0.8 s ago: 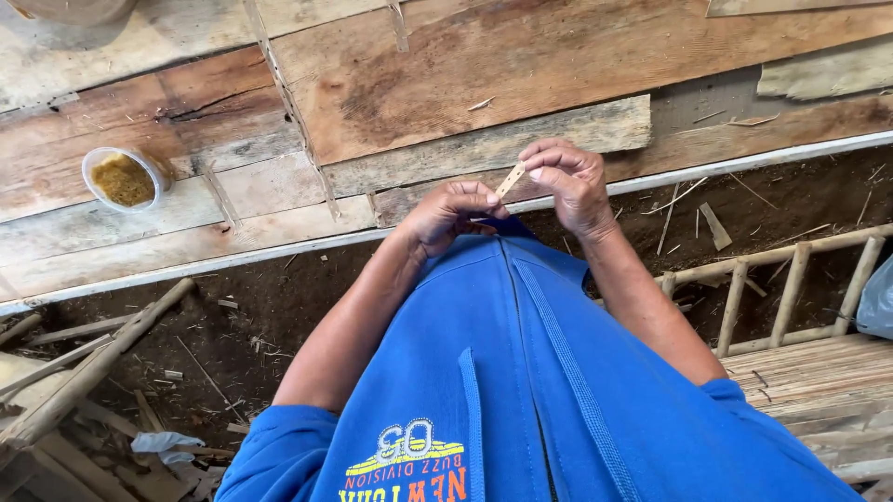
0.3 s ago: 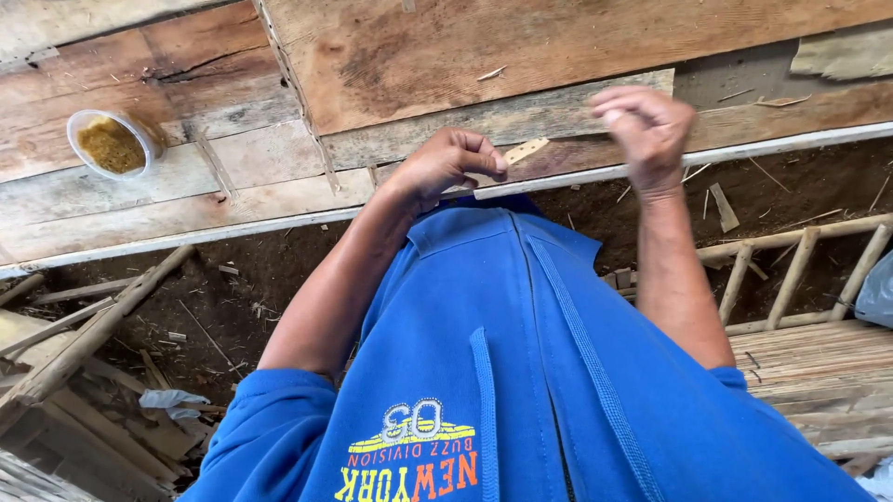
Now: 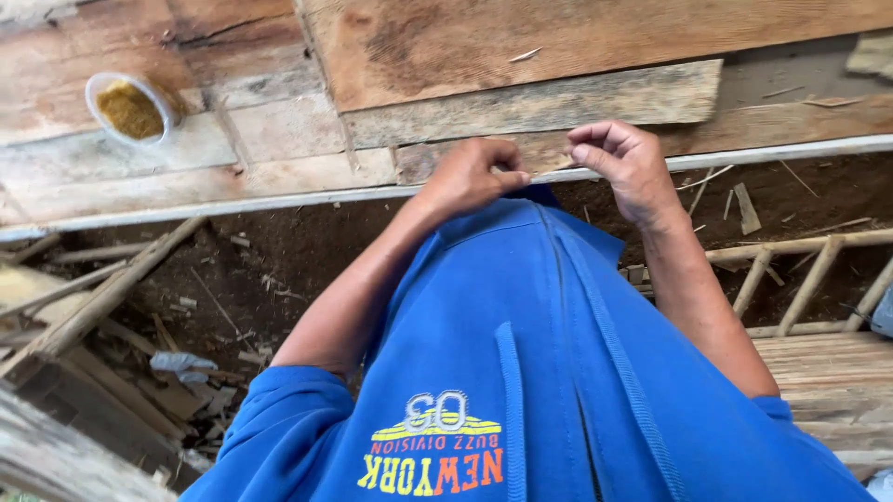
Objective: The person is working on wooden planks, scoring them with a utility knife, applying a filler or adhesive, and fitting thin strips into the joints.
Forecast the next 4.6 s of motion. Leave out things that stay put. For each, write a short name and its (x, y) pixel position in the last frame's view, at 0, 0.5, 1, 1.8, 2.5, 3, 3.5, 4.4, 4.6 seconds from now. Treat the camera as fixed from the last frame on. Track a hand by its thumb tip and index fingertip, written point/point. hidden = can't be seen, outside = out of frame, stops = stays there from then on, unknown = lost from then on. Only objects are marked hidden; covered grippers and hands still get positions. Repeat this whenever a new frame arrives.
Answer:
small perforated tan tape strip: (548, 166) (535, 178) hidden hidden (392, 151) (392, 145) (388, 146) hidden hidden
left hand: (525, 179)/(524, 174) (513, 186)/(518, 175) (429, 137)/(426, 106) (378, 138)/(379, 103) (366, 138)/(378, 104) (386, 139)/(376, 103) stops
right hand: (576, 148)/(572, 130) (549, 170)/(555, 147) (630, 129)/(650, 100) (438, 146)/(429, 125) (399, 146)/(409, 134) (398, 143)/(409, 132) (396, 141)/(406, 125) (409, 148)/(410, 133) (368, 201)/(378, 154)

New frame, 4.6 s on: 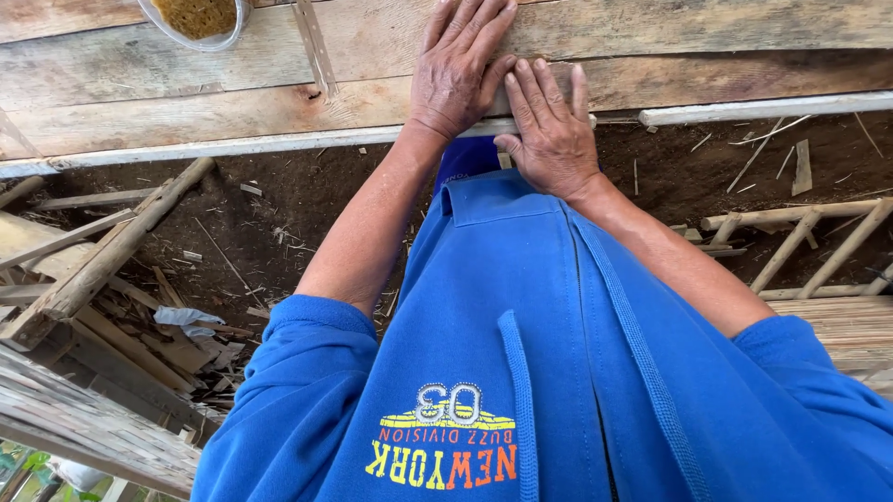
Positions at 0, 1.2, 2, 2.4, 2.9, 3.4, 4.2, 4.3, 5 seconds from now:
long grey weathered veneer strip: (687, 24) (687, 24) (687, 24) (687, 24) (711, 20) (719, 25) stops
left hand: (514, 53)/(513, 6) (491, 66)/(512, 4) (515, 56)/outside (528, 50)/outside (696, 41)/outside (698, 50)/outside (706, 42)/outside stops
right hand: (489, 139)/(508, 76) (489, 134)/(509, 71) (564, 94)/(603, 42) (772, 65)/(874, 32) outside outside outside outside outside

